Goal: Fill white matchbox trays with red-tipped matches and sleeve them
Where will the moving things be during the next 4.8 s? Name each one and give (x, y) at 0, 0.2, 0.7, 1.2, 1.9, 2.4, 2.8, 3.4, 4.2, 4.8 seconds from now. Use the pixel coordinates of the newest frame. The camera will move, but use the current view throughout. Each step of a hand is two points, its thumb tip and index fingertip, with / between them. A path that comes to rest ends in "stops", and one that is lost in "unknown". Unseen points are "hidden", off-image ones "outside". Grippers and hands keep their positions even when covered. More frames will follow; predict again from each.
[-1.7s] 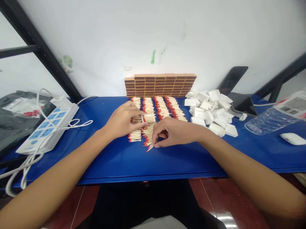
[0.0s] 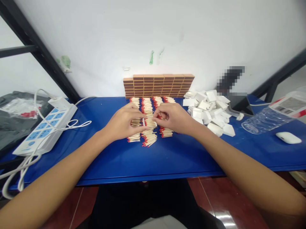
pinch of red-tipped matches: hidden hidden (149, 144) (150, 146) (151, 147) (152, 148) (150, 133) (149, 121) (149, 121) hidden
right hand: (155, 119)/(156, 120) (153, 118)/(155, 120) (155, 142)/(153, 143) (158, 144)/(156, 146) (157, 145)/(157, 147) (157, 147)/(156, 148) (155, 134)/(157, 134) (152, 124)/(155, 124) (151, 124)/(154, 124) (157, 142)/(156, 142)

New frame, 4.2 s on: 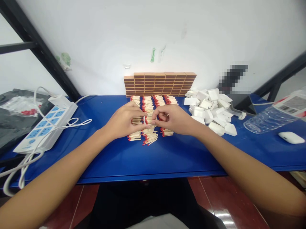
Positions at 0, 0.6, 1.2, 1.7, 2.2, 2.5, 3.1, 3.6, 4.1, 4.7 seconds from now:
pinch of red-tipped matches: hidden (150, 142) (151, 142) (151, 141) (150, 119) (150, 118) (150, 118) (149, 118) hidden hidden
right hand: (152, 123)/(155, 122) (158, 141)/(156, 141) (158, 138)/(157, 140) (157, 140)/(158, 140) (156, 121)/(159, 121) (154, 119)/(156, 121) (153, 119)/(155, 120) (152, 119)/(154, 121) (154, 119)/(156, 121) (153, 118)/(157, 120)

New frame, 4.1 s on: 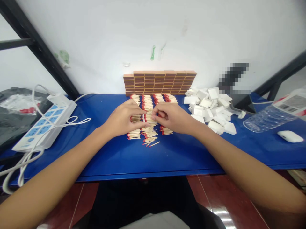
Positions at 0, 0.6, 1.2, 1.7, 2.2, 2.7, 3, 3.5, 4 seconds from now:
pinch of red-tipped matches: (154, 144) (154, 144) (154, 144) (151, 145) (152, 144) (151, 145) (152, 146) (149, 130) (150, 117)
right hand: (153, 118)/(156, 119) (153, 116)/(156, 118) (154, 132)/(156, 132) (159, 144)/(157, 145) (160, 143)/(162, 143) (159, 143)/(157, 144) (158, 143)/(157, 146) (153, 131)/(155, 131) (155, 118)/(157, 119)

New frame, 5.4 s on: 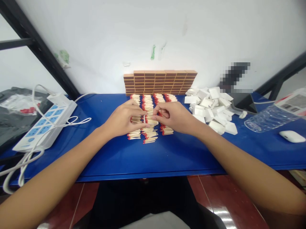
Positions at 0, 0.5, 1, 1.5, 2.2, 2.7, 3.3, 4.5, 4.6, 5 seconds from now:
pinch of red-tipped matches: hidden (149, 142) (148, 141) (149, 145) (150, 118) (150, 118) (150, 119) hidden hidden hidden
pinch of red-tipped matches: hidden hidden hidden hidden hidden hidden hidden (149, 141) (149, 140) (150, 118)
left hand: (151, 128)/(150, 115) (151, 129)/(151, 116) (148, 124)/(146, 113) (149, 125)/(147, 114) (149, 127)/(148, 114) (151, 128)/(149, 115) (150, 129)/(150, 116) (148, 123)/(145, 112) (147, 123)/(145, 113) (149, 126)/(148, 114)
right hand: (153, 118)/(156, 118) (153, 119)/(156, 119) (155, 140)/(152, 143) (155, 142)/(155, 146) (154, 119)/(156, 122) (154, 121)/(156, 122) (153, 121)/(156, 122) (156, 140)/(155, 143) (156, 140)/(156, 143) (154, 119)/(157, 120)

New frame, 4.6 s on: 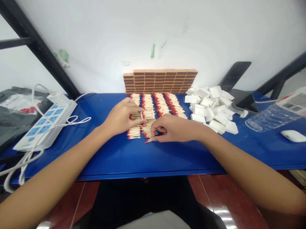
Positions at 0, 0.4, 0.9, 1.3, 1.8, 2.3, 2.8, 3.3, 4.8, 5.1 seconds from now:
pinch of red-tipped matches: (149, 139) (150, 117) (149, 116) (149, 116) hidden hidden hidden hidden hidden hidden
pinch of red-tipped matches: hidden (150, 141) (150, 141) (150, 141) (150, 141) (150, 142) (150, 115) (150, 116) hidden hidden
left hand: (147, 122)/(145, 112) (149, 125)/(148, 113) (150, 126)/(149, 114) (151, 127)/(150, 114) (150, 123)/(148, 113) (149, 122)/(145, 112) (150, 125)/(149, 113) (151, 126)/(150, 114) (147, 121)/(144, 110) (146, 120)/(144, 110)
right hand: (156, 139)/(156, 142) (154, 118)/(157, 120) (152, 117)/(155, 119) (153, 116)/(156, 119) (152, 118)/(155, 120) (155, 141)/(155, 143) (153, 115)/(156, 118) (154, 116)/(156, 118) (182, 91)/(182, 95) (190, 77)/(190, 82)

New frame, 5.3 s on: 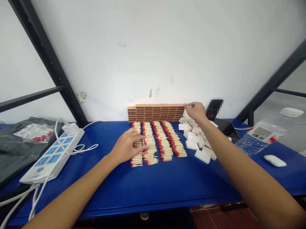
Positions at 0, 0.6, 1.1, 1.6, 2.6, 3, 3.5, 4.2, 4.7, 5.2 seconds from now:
white matchbox tray: (149, 141) (145, 134) (146, 132) (147, 133) hidden hidden hidden hidden hidden hidden
brown matchbox sleeve: (182, 105) (181, 101) (158, 129) (157, 130) (148, 141) (127, 126) (122, 138) hidden hidden hidden
white matchbox tray: hidden hidden (194, 145) (194, 145) (194, 145) (194, 145) (194, 145) (194, 145) (160, 138) (149, 139)
left hand: (149, 148)/(147, 139) (145, 141)/(143, 132) (145, 138)/(143, 129) (145, 141)/(143, 130) (151, 150)/(149, 133) (128, 130)/(124, 125) (127, 135)/(124, 128) (136, 134)/(135, 132) (147, 147)/(146, 134) (146, 145)/(144, 136)
right hand: (184, 105)/(185, 108) (182, 100)/(183, 105) (159, 125)/(162, 132) (159, 127)/(159, 126) (151, 141)/(146, 128) (164, 124)/(160, 118) (183, 125)/(183, 127) (191, 148)/(190, 142) (161, 145)/(160, 132) (159, 157)/(159, 155)

